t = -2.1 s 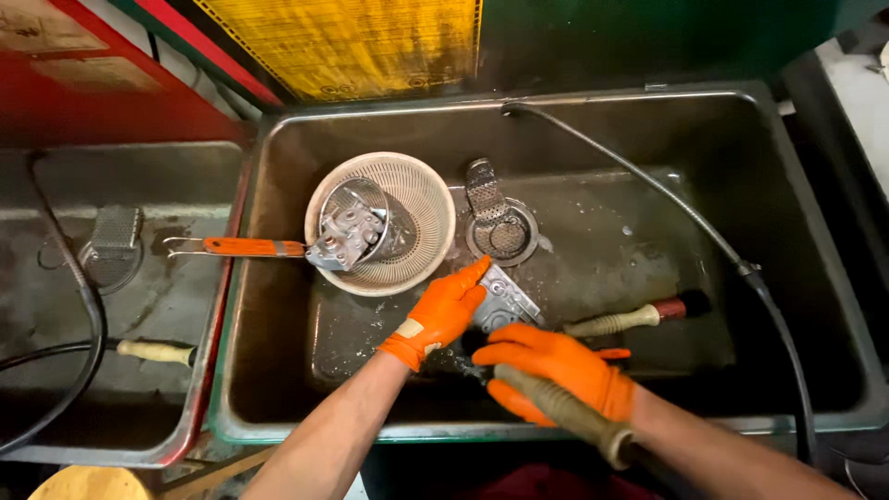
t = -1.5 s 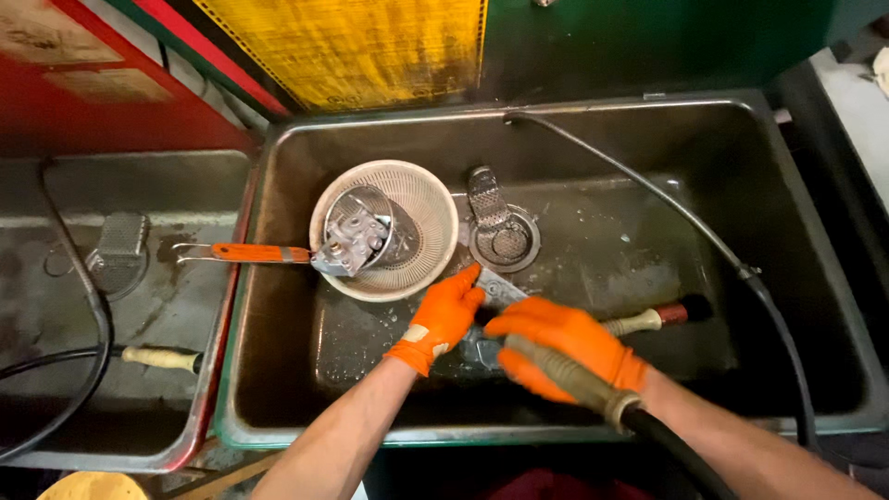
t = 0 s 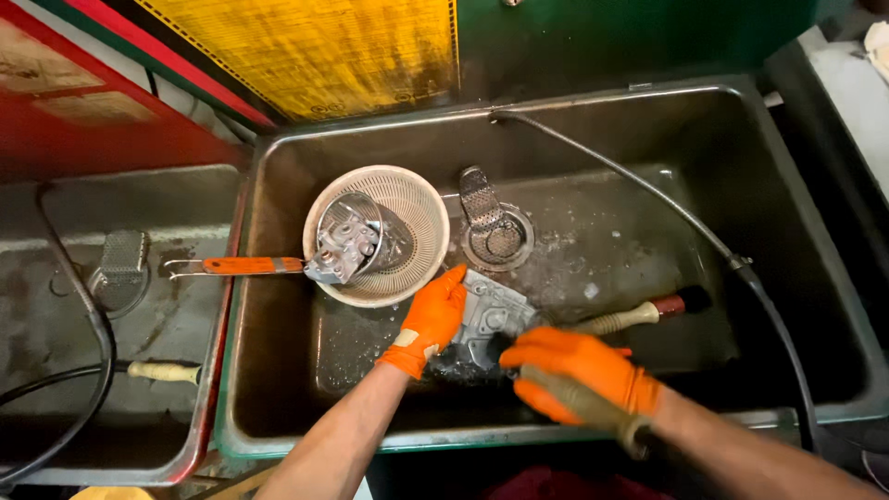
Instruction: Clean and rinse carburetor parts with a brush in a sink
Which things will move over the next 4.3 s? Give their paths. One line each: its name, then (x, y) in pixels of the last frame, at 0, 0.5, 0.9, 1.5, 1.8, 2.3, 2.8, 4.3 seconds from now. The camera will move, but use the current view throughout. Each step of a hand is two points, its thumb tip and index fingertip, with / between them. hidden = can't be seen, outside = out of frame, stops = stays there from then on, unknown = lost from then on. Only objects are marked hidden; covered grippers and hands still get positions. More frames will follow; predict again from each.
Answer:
beige-handled brush on black hose: (572, 394) (581, 390) (578, 391) (582, 360) (573, 362) (595, 345) (574, 348) (589, 361)
left hand: (457, 288)/(461, 267) (462, 289)/(466, 267) (470, 288)/(474, 268) (467, 288)/(476, 270) (468, 288)/(476, 269) (467, 291)/(475, 273) (473, 295)/(484, 276) (469, 295)/(476, 273)
right hand: (517, 383)/(503, 363) (532, 390)/(514, 368) (526, 383)/(515, 372) (530, 358)/(512, 341) (517, 350)/(504, 327) (553, 339)/(541, 326) (523, 322)/(506, 313) (540, 354)/(538, 347)

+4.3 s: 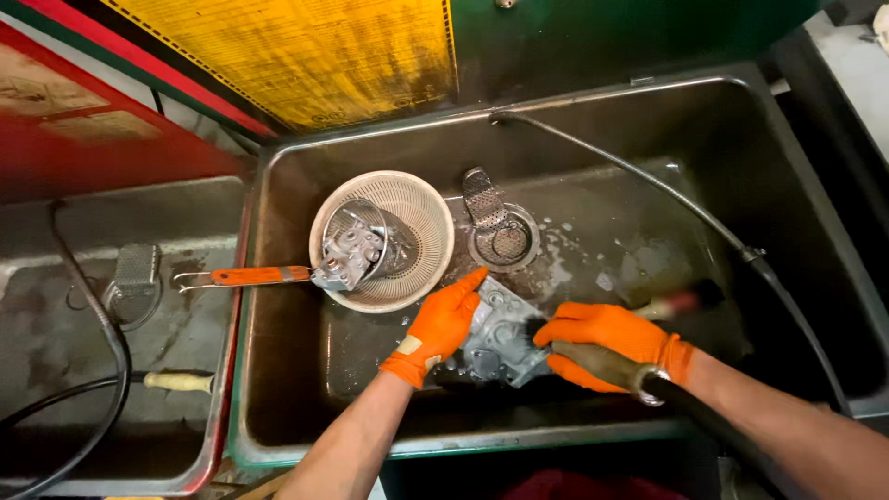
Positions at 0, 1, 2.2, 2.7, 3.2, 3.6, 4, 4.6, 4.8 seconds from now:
gray metal carburetor body: (500, 335) (504, 344) (501, 343) (491, 345) (492, 344) (494, 344) (498, 336) (501, 342) (519, 346)
beige-handled brush on black hose: (596, 361) (623, 341) (633, 364) (629, 406) (608, 407) (621, 391) (651, 372) (629, 368) (632, 366)
left hand: (474, 296)/(481, 274) (496, 284)/(483, 273) (481, 279)/(501, 291) (475, 283)/(483, 295) (473, 279)/(481, 296) (482, 278)/(478, 303) (469, 271)/(479, 285) (489, 325)/(470, 294) (507, 347)/(531, 297)
right hand: (546, 355)/(544, 348) (555, 326)/(541, 319) (569, 360)/(555, 339) (566, 394)/(553, 371) (548, 392)/(535, 367) (560, 380)/(550, 357) (594, 372)/(578, 346) (578, 342)/(559, 324) (585, 332)/(564, 315)

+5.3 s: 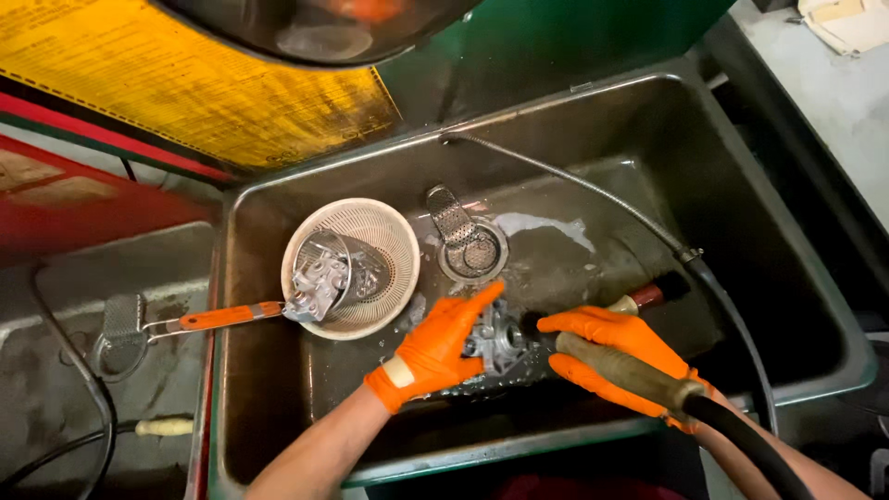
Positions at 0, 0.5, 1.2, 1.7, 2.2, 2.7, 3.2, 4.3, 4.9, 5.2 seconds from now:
gray metal carburetor body: (492, 340) (478, 344) (480, 346) (473, 338) (479, 345) (469, 337) (483, 351) (474, 347) (474, 353) (474, 338)
beige-handled brush on black hose: (611, 365) (573, 360) (591, 359) (535, 421) (588, 358) (545, 403) (582, 363) (574, 377) (549, 360) (539, 397)
left hand: (484, 358)/(499, 286) (449, 364)/(472, 289) (460, 371)/(468, 295) (457, 364)/(464, 292) (459, 366)/(475, 293) (465, 364)/(466, 289) (459, 366)/(483, 301) (449, 366)/(472, 295) (463, 372)/(476, 300) (464, 371)/(473, 297)
right hand: (562, 342)/(536, 329) (508, 345)/(500, 327) (541, 354)/(537, 347) (473, 400)/(461, 384) (525, 350)/(521, 344) (477, 387)/(464, 367) (504, 350)/(494, 332) (502, 369)/(491, 349) (485, 357)/(473, 338) (465, 376)/(453, 363)

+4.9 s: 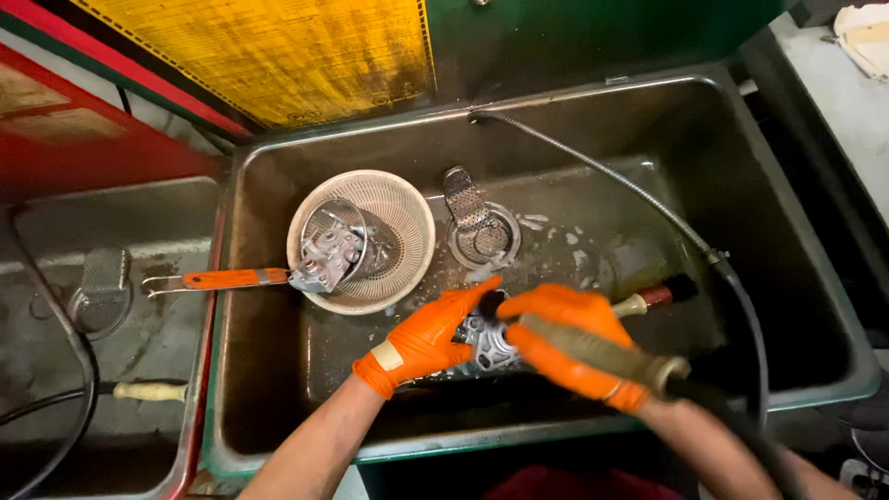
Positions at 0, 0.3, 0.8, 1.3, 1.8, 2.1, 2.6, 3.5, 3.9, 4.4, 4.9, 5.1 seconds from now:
beige-handled brush on black hose: (586, 347) (574, 384) (631, 331) (589, 397) (586, 327) (594, 307) (570, 309) (562, 287) (551, 287) (555, 298) (667, 307) (680, 302)
right hand: (519, 340)/(507, 319) (496, 357)/(484, 343) (558, 315)/(545, 301) (526, 375)/(517, 360) (515, 319)/(508, 314) (549, 292)/(535, 286) (541, 297)/(536, 288) (541, 313)/(545, 297) (529, 327)/(535, 310) (615, 270)/(623, 258) (565, 321)/(554, 310) (574, 316)/(562, 303)

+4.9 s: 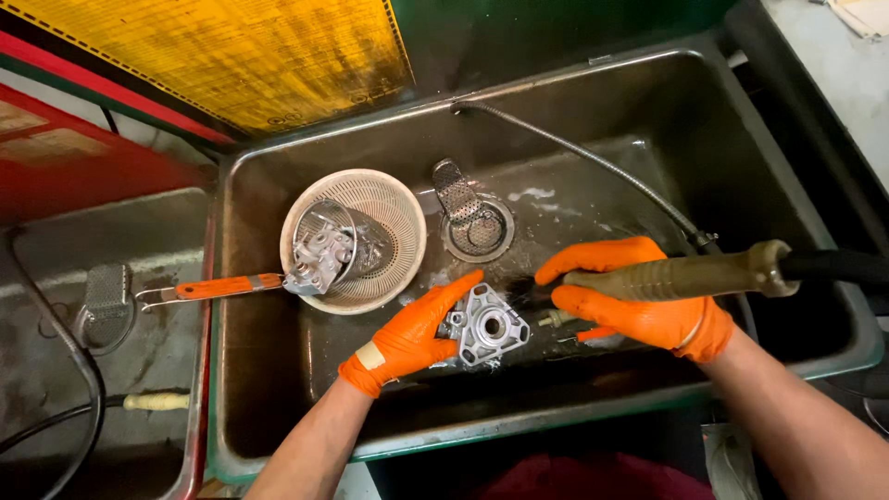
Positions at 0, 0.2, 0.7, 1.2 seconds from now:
beige-handled brush on black hose: (653, 281) (668, 275) (639, 308) (612, 344)
left hand: (465, 349)/(479, 278) (466, 346)/(481, 275) (470, 341)/(476, 267) (465, 338)/(469, 263)
right hand: (552, 302)/(541, 292) (563, 297)/(551, 285) (565, 327)/(554, 319) (532, 355)/(533, 348)

